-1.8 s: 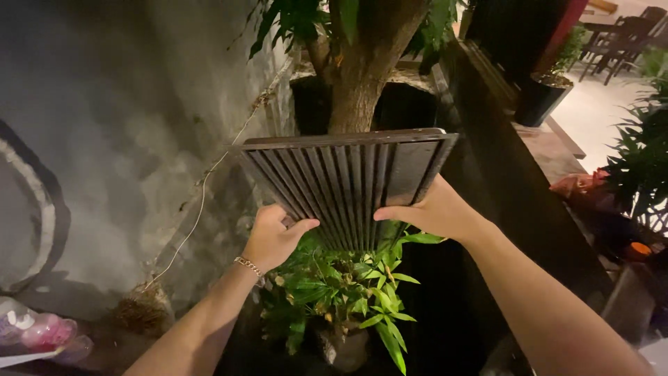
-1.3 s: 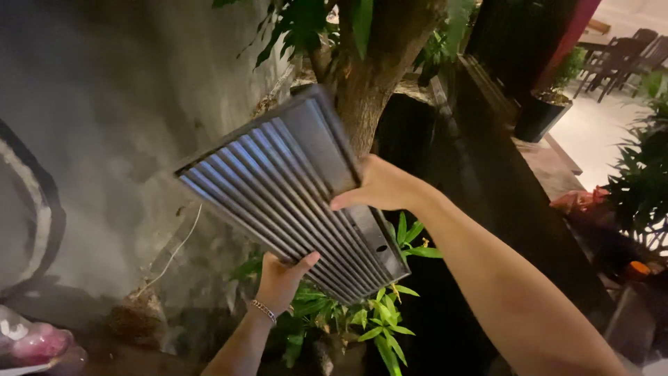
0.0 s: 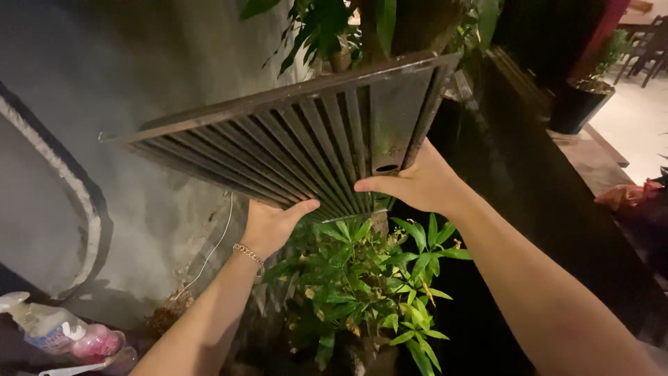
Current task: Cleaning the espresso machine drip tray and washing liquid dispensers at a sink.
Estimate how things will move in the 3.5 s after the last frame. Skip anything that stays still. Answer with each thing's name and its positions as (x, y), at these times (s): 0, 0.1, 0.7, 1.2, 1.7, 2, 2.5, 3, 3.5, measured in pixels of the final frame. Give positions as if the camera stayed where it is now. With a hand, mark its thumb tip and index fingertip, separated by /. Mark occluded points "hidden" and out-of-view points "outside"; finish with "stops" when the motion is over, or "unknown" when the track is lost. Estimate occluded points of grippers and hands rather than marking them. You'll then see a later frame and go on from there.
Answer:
slatted steel drip tray: (313, 141) (311, 142) (307, 160) (250, 149) (173, 207) (190, 200) (154, 189) (215, 216) (218, 157)
left hand: (313, 203)/(308, 193) (313, 204)/(306, 193) (299, 209)/(300, 202) (298, 183)/(289, 178) (267, 191)/(250, 180) (228, 193)/(205, 184) (229, 181)/(224, 173) (242, 169)/(248, 155) (238, 272)/(216, 225)
right hand: (360, 189)/(360, 154) (359, 194)/(358, 161) (348, 187)/(353, 168) (346, 182)/(360, 169) (275, 177)/(253, 144) (322, 139)/(332, 65) (307, 159)/(310, 146) (350, 194)/(339, 176) (326, 193)/(338, 185)

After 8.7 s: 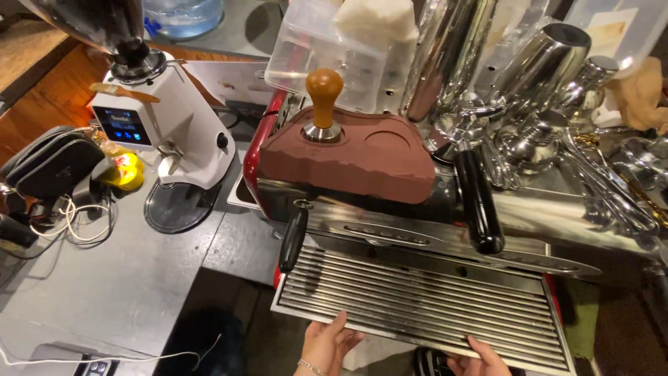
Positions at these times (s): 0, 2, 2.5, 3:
slatted steel drip tray: (417, 303) (394, 242) stops

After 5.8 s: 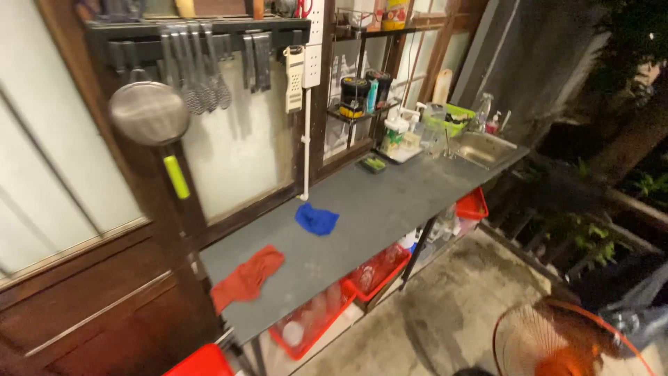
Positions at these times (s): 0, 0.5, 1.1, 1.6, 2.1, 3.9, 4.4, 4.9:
small metal container of cucumber sticks: (373, 164) (373, 164) (373, 164) (373, 164) (384, 158) hidden outside hidden

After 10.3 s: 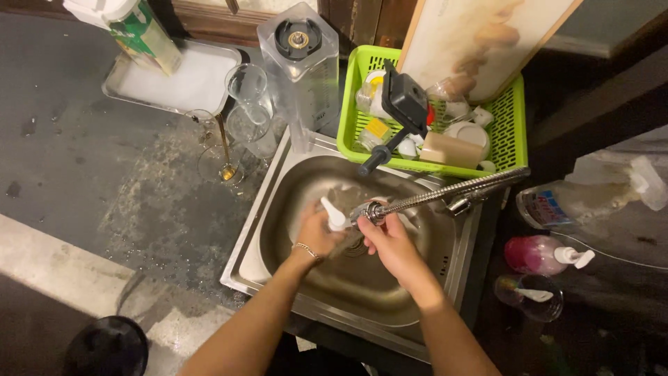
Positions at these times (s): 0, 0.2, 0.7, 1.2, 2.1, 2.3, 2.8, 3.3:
clear pump dispenser bottle: (344, 219) (348, 222) (350, 222) (349, 230) (323, 236) (321, 254) (316, 244) (323, 258)
left hand: (346, 232)/(338, 209) (338, 234)/(330, 211) (341, 228)/(341, 207) (346, 259)/(330, 199) (320, 268)/(302, 211) (303, 285)/(314, 220) (332, 243)/(310, 206) (332, 284)/(335, 238)
right hand: (363, 220)/(365, 211) (363, 218)/(364, 212) (357, 219)/(361, 205) (360, 221)/(367, 211) (364, 228)/(333, 226) (347, 218)/(326, 226) (346, 242)/(327, 232) (353, 227)/(336, 227)

